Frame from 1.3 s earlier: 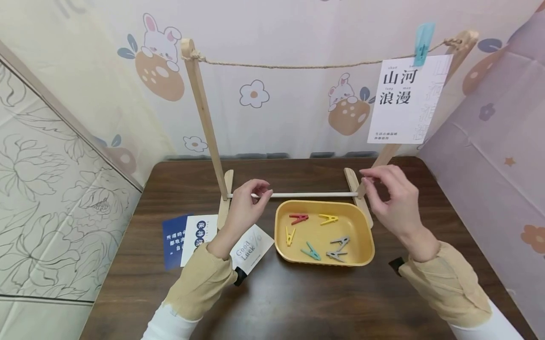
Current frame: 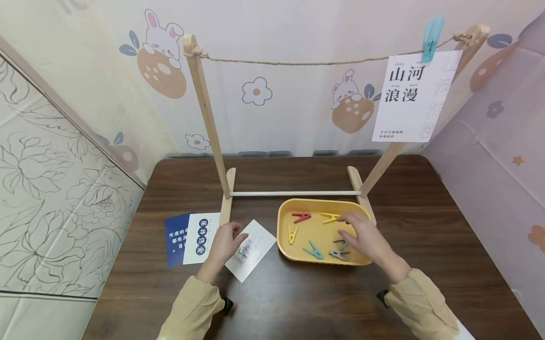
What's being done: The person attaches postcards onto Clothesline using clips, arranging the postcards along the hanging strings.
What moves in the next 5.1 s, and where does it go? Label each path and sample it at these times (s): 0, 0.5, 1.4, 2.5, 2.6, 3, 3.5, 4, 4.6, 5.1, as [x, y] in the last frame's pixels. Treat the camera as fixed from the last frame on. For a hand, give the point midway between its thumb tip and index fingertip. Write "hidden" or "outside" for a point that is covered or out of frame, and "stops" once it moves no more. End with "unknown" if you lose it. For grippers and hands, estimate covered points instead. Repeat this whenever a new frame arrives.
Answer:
gray clothespin: [341, 243] [341, 243] [341, 243] hidden hidden [338, 237] [338, 237] [338, 237] [341, 235] [341, 231]
right hand: [348, 227] [347, 241] [348, 245] [346, 246] [345, 245] [343, 239] [341, 238] [340, 239] [345, 238] [346, 236]

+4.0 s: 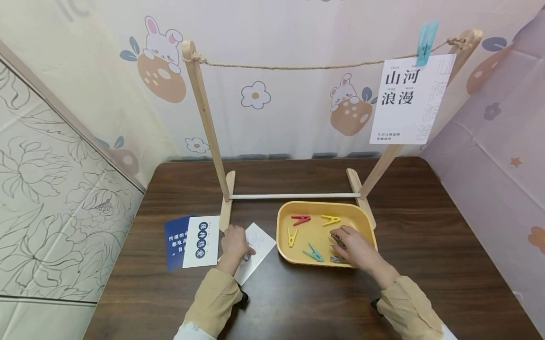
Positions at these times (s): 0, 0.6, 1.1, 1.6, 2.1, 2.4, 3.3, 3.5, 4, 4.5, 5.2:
Good Luck postcard: [250, 253] [248, 253] [245, 253] [243, 256] [243, 255] [244, 253] [268, 231] [277, 226] [294, 211] [305, 191] [316, 174]
gray clothespin: [337, 239] [340, 237] [340, 233] [338, 229] [340, 218] [346, 209] [362, 180] [365, 171] [362, 151] [361, 129] [369, 101]
left hand: [254, 246] [252, 246] [247, 242] [244, 244] [244, 247] [244, 245] [263, 226] [270, 222] [285, 209] [295, 190] [307, 172]
right hand: [340, 241] [344, 240] [346, 238] [344, 232] [348, 221] [355, 212] [371, 183] [373, 174] [372, 149] [373, 127] [383, 94]

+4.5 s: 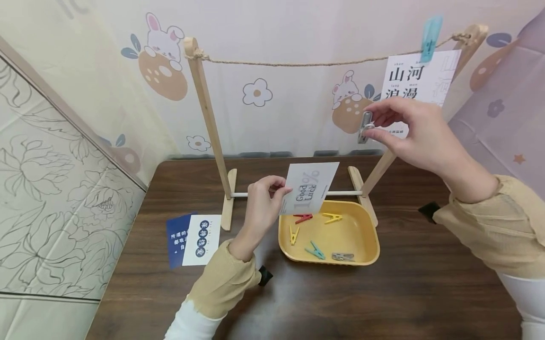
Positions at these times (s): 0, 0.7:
Good Luck postcard: [307, 189] [319, 172]
gray clothespin: [365, 127] [373, 97]
left hand: [298, 188] [309, 170]
right hand: [376, 124] [387, 90]

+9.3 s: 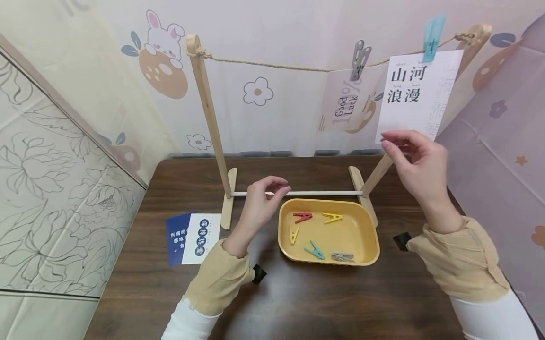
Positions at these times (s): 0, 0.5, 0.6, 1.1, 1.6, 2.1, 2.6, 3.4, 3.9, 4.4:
left hand: [297, 186] [285, 204] [284, 208] [285, 223] [287, 229] [288, 233] stops
right hand: [395, 139] [369, 178] [365, 186] [346, 217] [332, 231] [324, 239] [316, 245] [315, 250] [316, 249] [318, 247]

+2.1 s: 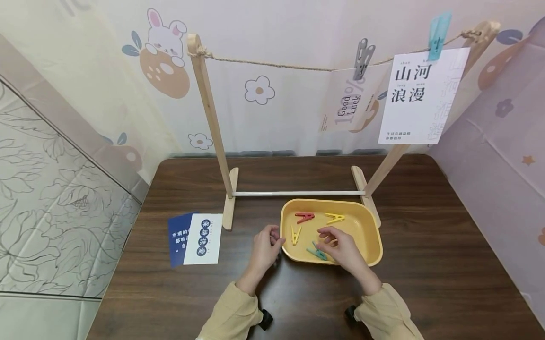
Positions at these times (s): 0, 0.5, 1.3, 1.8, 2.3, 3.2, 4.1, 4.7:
teal clothespin: [318, 252] [318, 252] [313, 247] [311, 246] [312, 245] [325, 243] [327, 241] [330, 240]
left hand: [290, 234] [291, 235] [291, 236] [290, 236] [290, 236] [272, 235] [233, 240] [210, 239]
right hand: [326, 240] [318, 246] [318, 251] [318, 250] [321, 248] [332, 243] [339, 240] [342, 239]

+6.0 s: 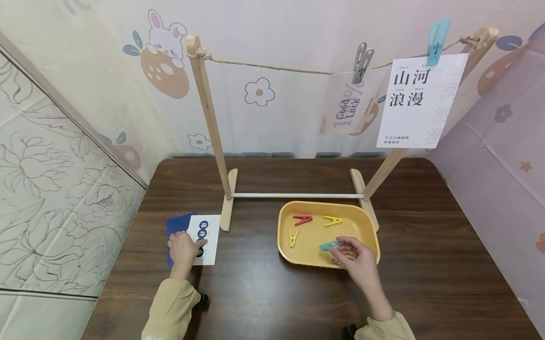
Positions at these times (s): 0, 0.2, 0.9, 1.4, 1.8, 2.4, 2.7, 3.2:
teal clothespin: [330, 246] [330, 245] [332, 246] [331, 246] [331, 246] [332, 245] [335, 243] [338, 233]
right hand: [344, 246] [344, 246] [345, 246] [344, 246] [344, 246] [345, 246] [348, 242] [353, 234]

